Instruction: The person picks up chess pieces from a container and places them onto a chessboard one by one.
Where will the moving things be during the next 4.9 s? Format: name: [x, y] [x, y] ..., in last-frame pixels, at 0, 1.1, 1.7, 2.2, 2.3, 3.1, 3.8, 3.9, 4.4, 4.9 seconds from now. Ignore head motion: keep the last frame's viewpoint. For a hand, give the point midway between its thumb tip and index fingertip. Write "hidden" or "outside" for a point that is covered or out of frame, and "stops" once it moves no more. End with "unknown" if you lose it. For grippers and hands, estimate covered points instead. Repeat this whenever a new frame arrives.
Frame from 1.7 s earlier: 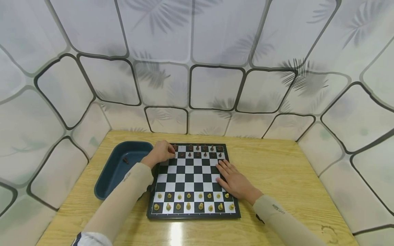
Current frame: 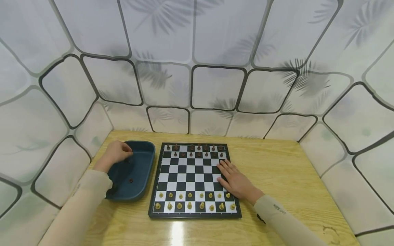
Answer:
dark brown chess bishop: hidden [134, 162] [139, 153] [149, 145] [150, 144] [170, 140] [182, 142] [183, 142] [185, 144] [184, 146]
left hand: [132, 152] [132, 163] [141, 154] [150, 145] [151, 145] [171, 141] [183, 142] [184, 142] [186, 144] [185, 146]

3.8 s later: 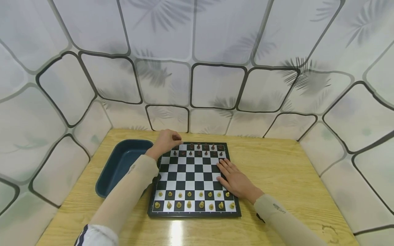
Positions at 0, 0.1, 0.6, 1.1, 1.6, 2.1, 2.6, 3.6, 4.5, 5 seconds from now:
left hand: [182, 141] [184, 141] [186, 143] [185, 145] [186, 147] [186, 146] [179, 136] [143, 149] [133, 174] [132, 176]

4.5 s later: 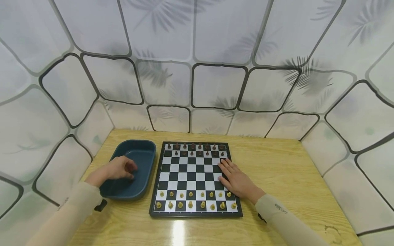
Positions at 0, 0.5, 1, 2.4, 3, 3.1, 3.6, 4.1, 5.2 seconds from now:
dark brown chess pawn: [132, 179] [132, 178] [132, 176] [140, 154] [154, 146] [156, 146] [167, 144] [169, 146] [169, 152]
left hand: [135, 174] [134, 177] [133, 178] [142, 155] [155, 147] [157, 147] [166, 144] [170, 146] [171, 151]

